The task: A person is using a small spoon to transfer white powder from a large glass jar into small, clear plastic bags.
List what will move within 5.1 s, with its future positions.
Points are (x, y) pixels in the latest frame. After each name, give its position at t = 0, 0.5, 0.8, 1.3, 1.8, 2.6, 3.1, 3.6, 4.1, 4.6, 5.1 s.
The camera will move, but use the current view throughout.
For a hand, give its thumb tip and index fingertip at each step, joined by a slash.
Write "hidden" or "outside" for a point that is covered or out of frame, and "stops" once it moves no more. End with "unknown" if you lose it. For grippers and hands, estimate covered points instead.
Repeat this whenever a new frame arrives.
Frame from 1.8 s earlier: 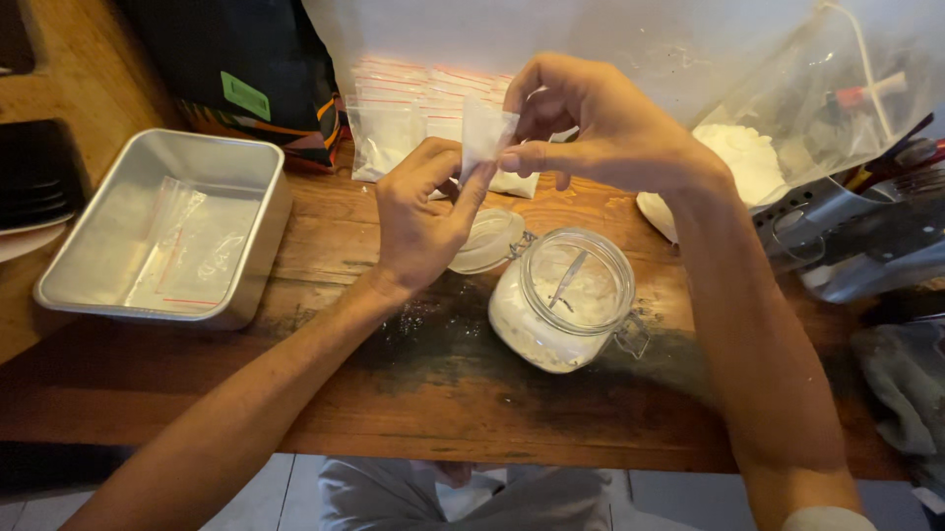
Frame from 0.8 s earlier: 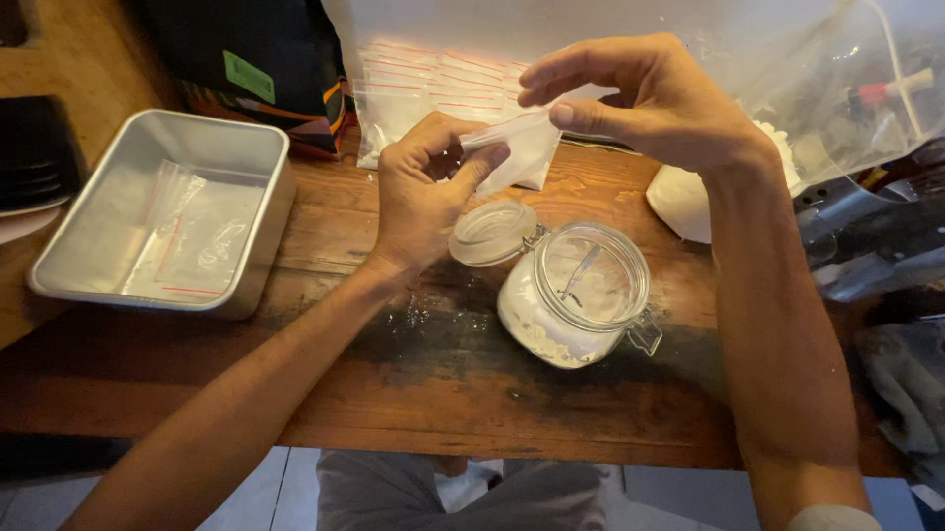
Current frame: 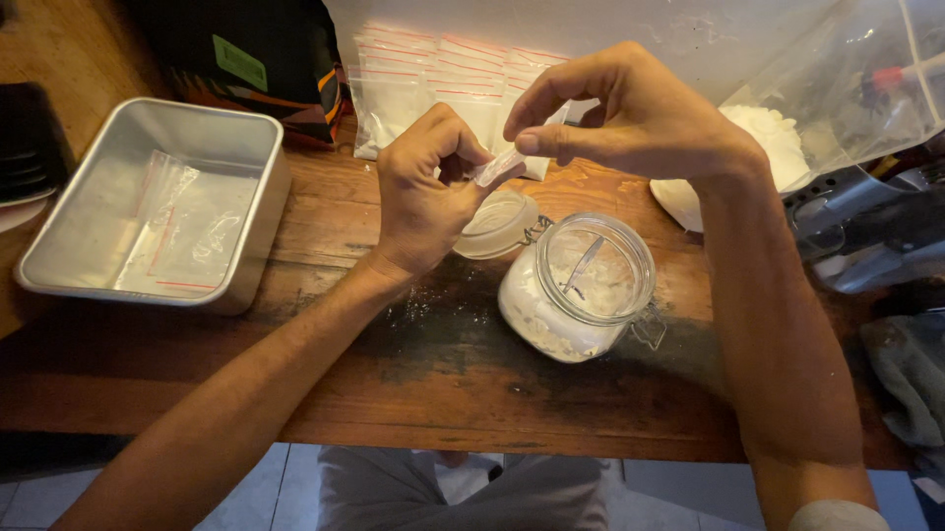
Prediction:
small clear zip bag with red stripe: (501, 165) (495, 168) (497, 168) (496, 156) (471, 152) (467, 148) (476, 152) (477, 146) (471, 150) (464, 149) (469, 188)
left hand: (529, 161)/(479, 175) (509, 153)/(467, 178) (527, 170)/(478, 171) (544, 208)/(522, 96) (530, 170)/(479, 103) (523, 158)/(493, 104) (517, 161)/(495, 97) (515, 153)/(495, 115) (508, 146)/(497, 121) (491, 134)/(489, 119) (503, 181)/(490, 141)
right hand: (517, 151)/(514, 145) (501, 153)/(497, 138) (518, 147)/(489, 120) (518, 138)/(505, 76) (499, 152)/(492, 147) (473, 131)/(481, 134) (510, 162)/(475, 124) (499, 135)/(499, 136) (491, 128)/(505, 144) (544, 119)/(543, 102) (586, 276)/(586, 276)

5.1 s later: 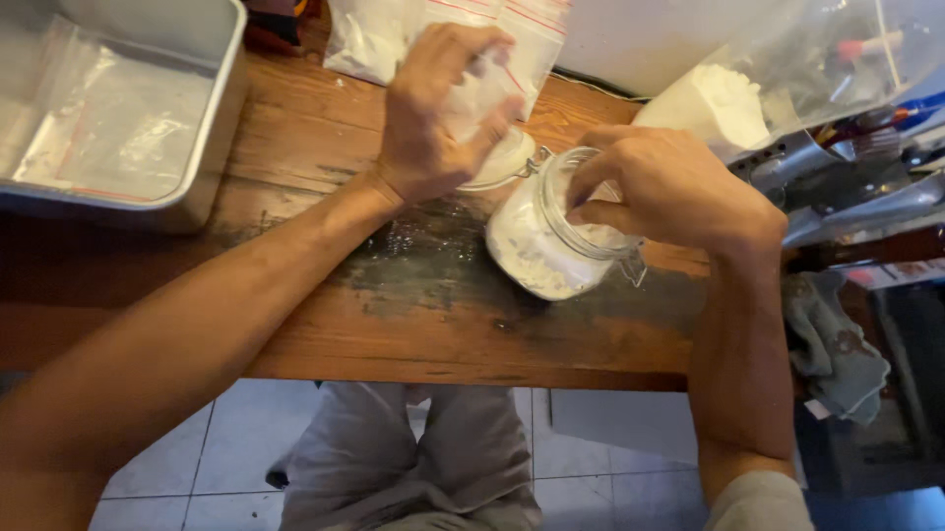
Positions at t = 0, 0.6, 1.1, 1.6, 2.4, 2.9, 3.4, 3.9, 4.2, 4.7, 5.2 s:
small clear zip bag with red stripe: (481, 100) (496, 112) (510, 125) (517, 113) (546, 160) (545, 162) (544, 164) (544, 162) (535, 137) (542, 156) (542, 162)
small metal spoon: hidden hidden (582, 225) (612, 172) (614, 125) (608, 127) (604, 128) (608, 128) (637, 153) (623, 169) (610, 184)
left hand: (520, 96)/(512, 48) (532, 118)/(523, 74) (542, 130)/(537, 87) (550, 120)/(548, 69) (580, 183)/(577, 110) (580, 183)/(578, 108) (581, 185)/(577, 111) (581, 183)/(576, 109) (571, 157)/(560, 89) (575, 176)/(569, 112) (576, 180)/(575, 117)
right hand: (578, 214)/(575, 215) (554, 203)/(552, 187) (569, 214)/(586, 237) (623, 122)/(612, 161) (652, 86)/(618, 112) (639, 89)/(609, 113) (634, 93)/(604, 112) (642, 97)/(612, 109) (706, 107)/(668, 132) (572, 219)/(603, 244) (617, 141)/(602, 178)

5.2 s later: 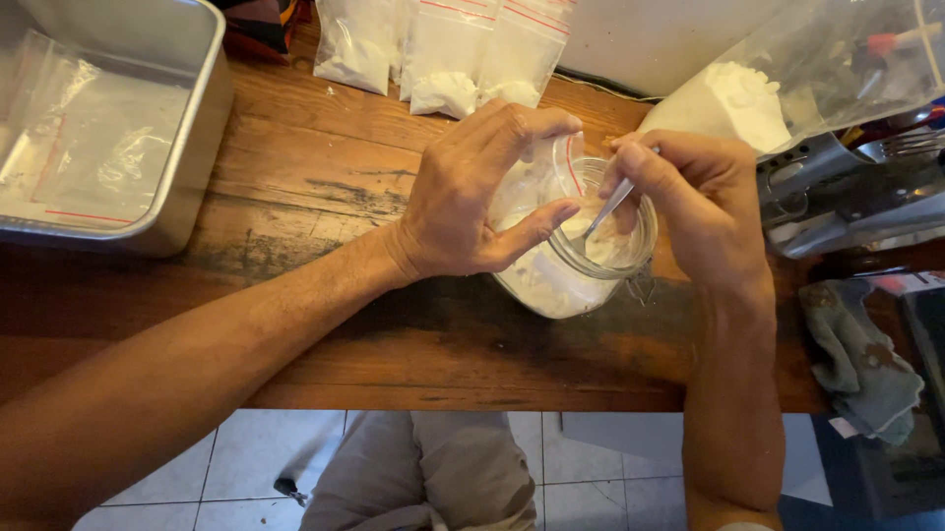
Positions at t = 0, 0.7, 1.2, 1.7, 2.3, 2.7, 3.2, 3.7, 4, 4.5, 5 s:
small clear zip bag with red stripe: (537, 178) (540, 184) (539, 186) (538, 188) (541, 187) (540, 187) (542, 186) (540, 184) (503, 109) (535, 166) (543, 181)
small metal spoon: (614, 199) (649, 166) (622, 146) (612, 151) (609, 149) (611, 149) (612, 148) (610, 146) (670, 112) (645, 159) (621, 202)
left hand: (575, 198)/(573, 129) (581, 204)/(576, 135) (579, 206)/(575, 135) (580, 208)/(577, 137) (581, 211)/(577, 137) (580, 211)/(577, 137) (581, 210)/(581, 138) (580, 208)/(579, 134) (515, 118)/(530, 73) (567, 190)/(564, 113) (580, 209)/(576, 133)
right hand: (621, 153)/(606, 192) (702, 95)/(671, 133) (676, 101)/(646, 133) (655, 104)/(625, 133) (653, 106)/(622, 130) (650, 106)/(622, 132) (648, 108)/(622, 129) (647, 109)/(620, 127) (752, 88)/(713, 97) (567, 240)/(575, 250) (640, 136)/(628, 177)

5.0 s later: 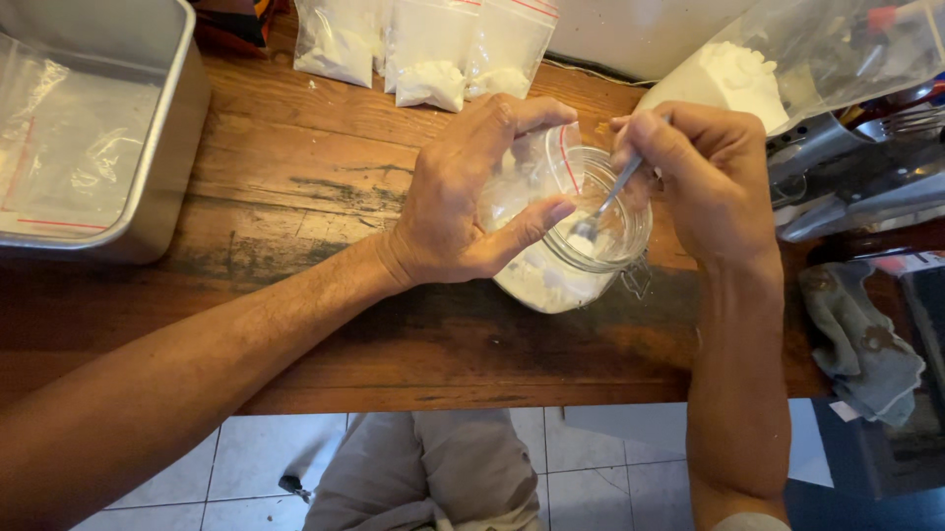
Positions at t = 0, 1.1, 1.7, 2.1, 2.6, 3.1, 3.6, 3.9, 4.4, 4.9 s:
small metal spoon: (614, 192) (606, 141) (603, 140) (603, 139) (605, 143) (619, 138) (596, 189) (582, 221) (666, 148) (628, 137)
left hand: (570, 202)/(564, 122) (581, 213)/(569, 128) (581, 214)/(569, 131) (581, 214)/(570, 131) (581, 214)/(566, 132) (578, 210)/(568, 128) (558, 180)/(554, 106) (563, 192)/(561, 119) (578, 206)/(571, 128) (584, 212)/(571, 130)
right hand: (631, 123)/(620, 165) (645, 95)/(617, 121) (636, 98)/(611, 121) (641, 97)/(613, 121) (641, 100)/(615, 120) (655, 98)/(633, 117) (568, 214)/(587, 229) (582, 185)/(584, 225) (730, 76)/(697, 105) (666, 97)/(638, 120)

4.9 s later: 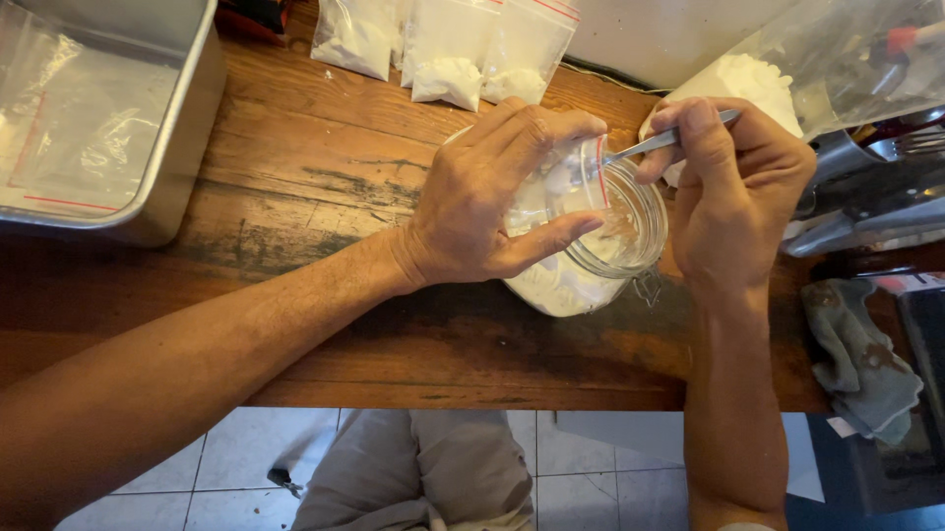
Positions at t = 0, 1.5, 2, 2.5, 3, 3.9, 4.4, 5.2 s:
small clear zip bag with red stripe: (560, 183) (563, 180) (552, 162) (554, 161) (561, 173) (562, 182) stops
small metal spoon: (651, 143) (641, 146) (597, 211) (626, 197) (654, 184) (636, 145) stops
left hand: (606, 216)/(598, 132) (608, 207)/(598, 124) (590, 186)/(583, 110) (590, 186)/(584, 115) (600, 200)/(594, 127) (609, 212)/(593, 129) stops
right hand: (693, 104)/(662, 126) (682, 109)/(657, 127) (621, 184)/(611, 195) (582, 240)/(593, 256) (687, 115)/(661, 153) (673, 112)/(651, 130) stops

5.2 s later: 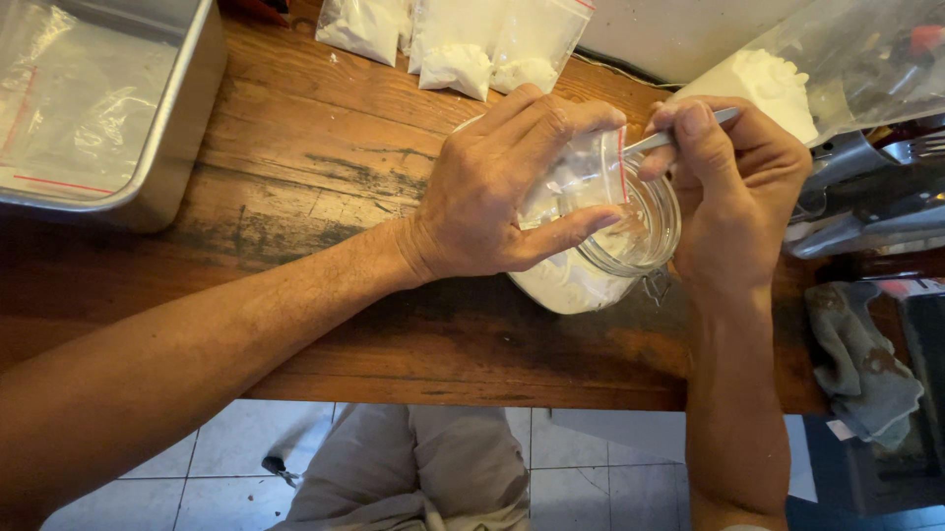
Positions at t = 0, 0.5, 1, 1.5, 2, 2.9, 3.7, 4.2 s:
small clear zip bag with red stripe: (574, 177) (574, 177) (575, 174) (560, 145) (564, 149) (576, 169) stops
small metal spoon: (650, 143) (647, 145) (648, 143) (698, 135) (699, 143) (700, 156) (668, 139) (658, 143)
left hand: (625, 213)/(613, 122) (623, 212)/(613, 121) (624, 204)/(613, 117) (606, 171)/(596, 92) (603, 170)/(597, 97) (618, 194)/(614, 115) (621, 203)/(616, 118) (622, 203)/(616, 119)
right hand: (686, 106)/(662, 119) (675, 112)/(657, 119) (682, 114)/(660, 120) (804, 89)/(738, 108) (593, 232)/(582, 234) (772, 84)/(730, 118) (708, 106)/(679, 114) (702, 109)/(673, 120)

